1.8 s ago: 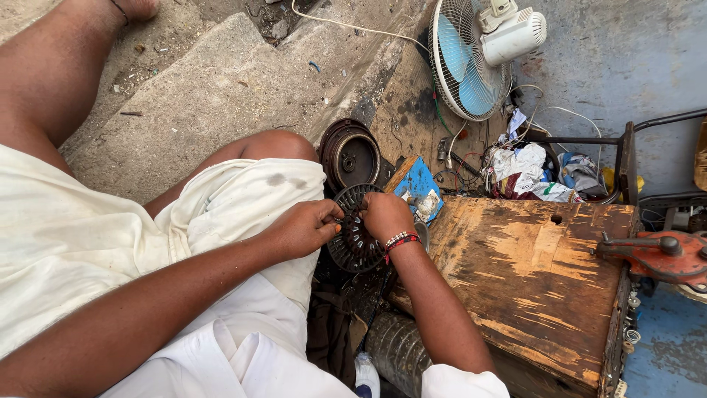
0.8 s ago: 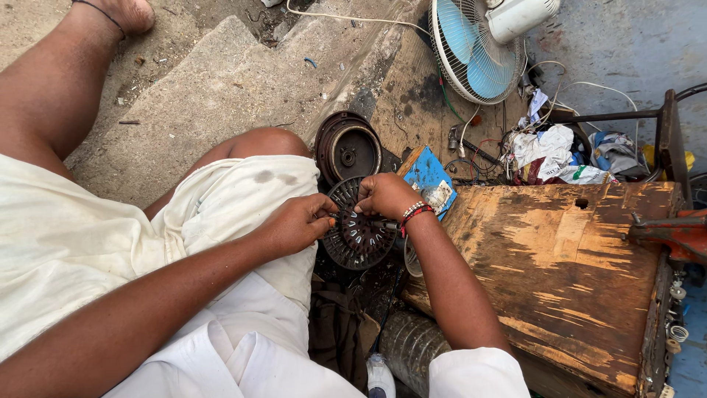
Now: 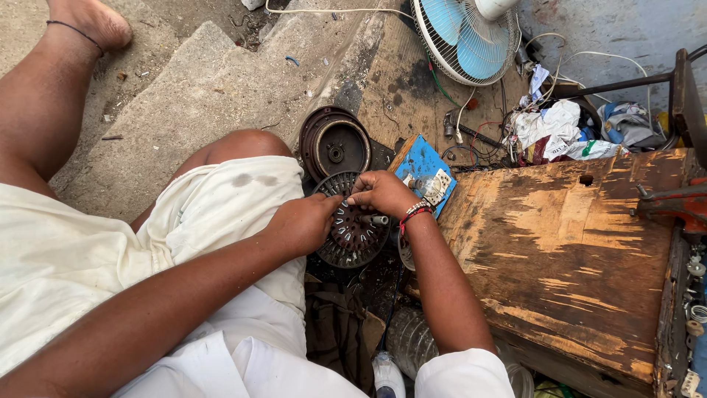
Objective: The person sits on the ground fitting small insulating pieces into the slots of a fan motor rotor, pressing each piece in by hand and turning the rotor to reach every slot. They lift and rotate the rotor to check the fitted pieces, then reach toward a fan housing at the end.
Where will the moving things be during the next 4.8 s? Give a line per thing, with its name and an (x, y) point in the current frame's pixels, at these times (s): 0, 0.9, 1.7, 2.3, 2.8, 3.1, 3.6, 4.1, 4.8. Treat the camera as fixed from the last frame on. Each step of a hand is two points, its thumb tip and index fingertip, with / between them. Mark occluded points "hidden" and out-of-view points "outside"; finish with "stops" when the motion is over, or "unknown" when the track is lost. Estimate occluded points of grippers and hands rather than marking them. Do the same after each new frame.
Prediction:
small white insulating piece: hidden hidden hidden hidden hidden hidden (350, 200) (332, 250) (332, 241)
left hand: (330, 218)/(339, 198) (313, 231)/(336, 205) (310, 220)/(321, 204) (309, 217)/(317, 204) (312, 219)/(317, 205) (309, 217)/(315, 205) (343, 193)/(342, 193) (326, 247)/(324, 243) (324, 245)/(326, 244)
right hand: (350, 202)/(357, 200) (345, 208)/(353, 201) (392, 155)/(394, 156) (371, 191)/(376, 181) (372, 185)/(372, 183) (376, 175)/(373, 169) (355, 198)/(359, 199) (339, 246)/(335, 243) (341, 242)/(339, 239)

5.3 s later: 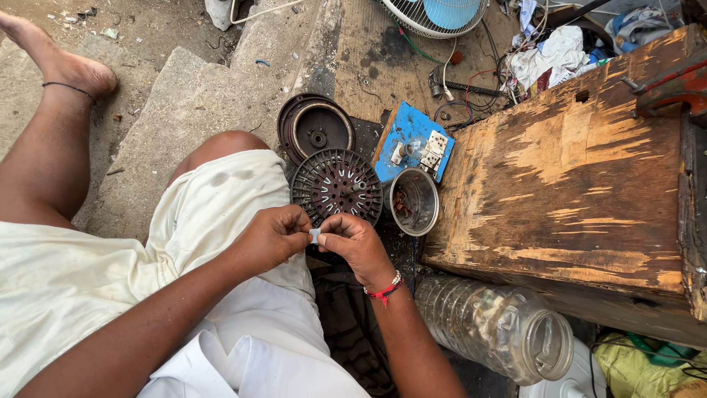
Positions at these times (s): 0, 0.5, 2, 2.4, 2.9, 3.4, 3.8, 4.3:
small white insulating piece: (315, 235) (313, 234) (305, 235) (310, 236) (312, 237) (322, 227) (353, 166) (352, 179)
left hand: (309, 239)/(307, 236) (310, 230)/(309, 229) (299, 233)/(297, 229) (301, 244)/(305, 233) (306, 245)/(305, 237) (316, 232)/(316, 229) (302, 207)/(302, 199) (157, 194)/(156, 188)
right hand: (322, 238)/(322, 234) (321, 237)/(322, 232) (309, 245)/(308, 228) (319, 241)/(315, 230) (320, 246)/(317, 229) (326, 235)/(325, 223) (354, 172)/(355, 165) (356, 177)/(355, 179)

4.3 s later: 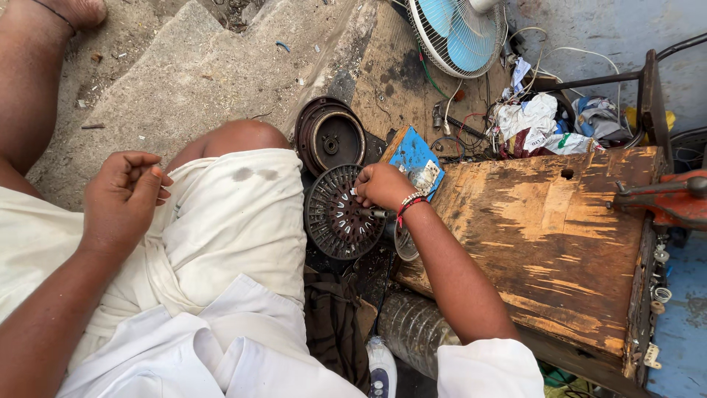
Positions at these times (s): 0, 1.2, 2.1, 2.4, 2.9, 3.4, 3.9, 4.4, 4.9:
left hand: (157, 170)/(156, 163) (138, 175)/(138, 166) (128, 172)/(128, 164) (128, 170)/(127, 164) (128, 173)/(128, 166) (135, 174)/(136, 167) (179, 163)/(177, 156) (306, 200)/(305, 192) (299, 196)/(297, 188)
right hand: (360, 191)/(357, 192) (361, 192)/(368, 193) (351, 190)/(359, 189) (358, 180)/(365, 180) (351, 191)/(364, 186) (352, 180)/(363, 180) (345, 187)/(361, 181) (341, 192)/(357, 183) (339, 185)/(355, 178)

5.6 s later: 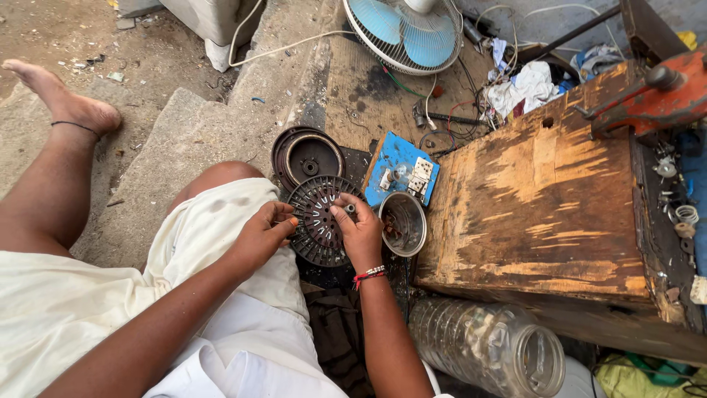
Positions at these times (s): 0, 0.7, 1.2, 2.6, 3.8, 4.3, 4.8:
dark brown slotted motor rotor with shaft: (330, 219) (286, 226) (266, 225) (270, 230) (268, 231) (262, 227) (263, 226)
left hand: (296, 218)/(295, 207) (255, 179)/(303, 192) (233, 197)/(273, 190) (234, 201)/(277, 204) (235, 204)/(270, 197) (228, 198)/(266, 196) (229, 201)/(264, 198)
right hand: (334, 207)/(341, 196) (309, 235)/(302, 201) (309, 237)/(293, 227) (296, 248)/(285, 237) (283, 248)/(280, 246) (287, 250)/(278, 241) (279, 249)/(272, 245)

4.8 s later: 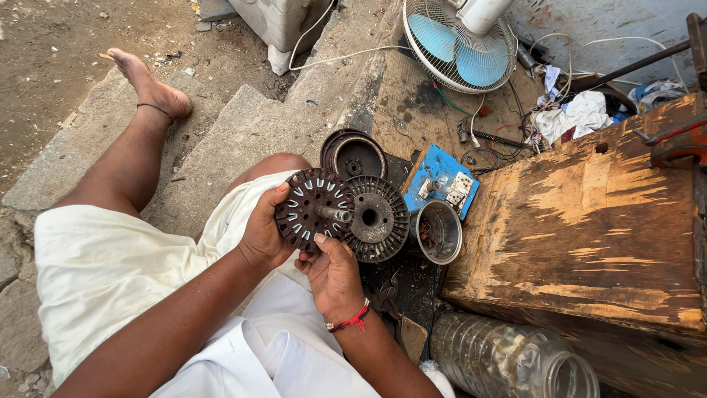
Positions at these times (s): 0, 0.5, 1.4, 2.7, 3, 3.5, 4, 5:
dark brown slotted motor rotor with shaft: (315, 210) (314, 208) (311, 209) (327, 215) (328, 215) (323, 217) (322, 218) (316, 219)
left hand: (284, 186)/(315, 188) (281, 184)/(314, 188) (279, 182)/(313, 182) (308, 220)/(309, 204) (305, 212)/(309, 209) (303, 211)/(305, 216) (303, 200)/(305, 210) (294, 195)/(296, 210)
right hand: (322, 236)/(315, 232) (312, 234)/(308, 229) (364, 216)/(335, 208) (367, 207)/(354, 203) (367, 208)/(350, 201) (361, 210)/(348, 207) (359, 208)/(347, 207) (354, 210)/(343, 208)

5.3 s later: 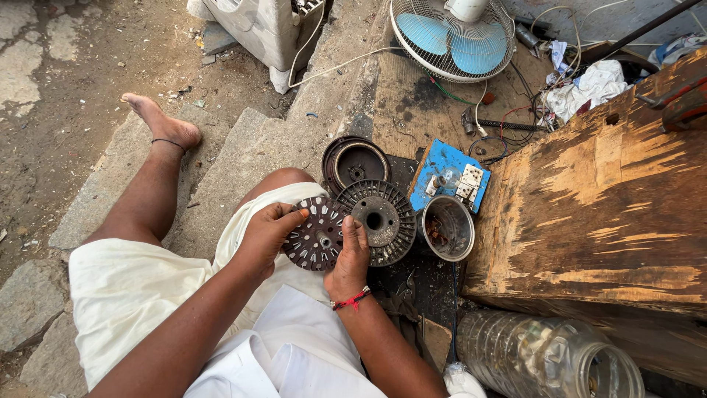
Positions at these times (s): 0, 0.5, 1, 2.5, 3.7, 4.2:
dark brown slotted motor rotor with shaft: (315, 233) (313, 232) (310, 233) (306, 236) (301, 237) (301, 238)
left hand: (304, 211)/(303, 217) (303, 212)/(306, 218) (301, 213)/(304, 218) (290, 219)/(295, 220) (280, 220)/(285, 223) (280, 221)/(285, 226)
right hand: (352, 217)/(341, 219) (349, 215)/(338, 218) (347, 216)/(336, 218) (342, 220)/(334, 220) (334, 219)/(328, 220) (334, 220)/(329, 221)

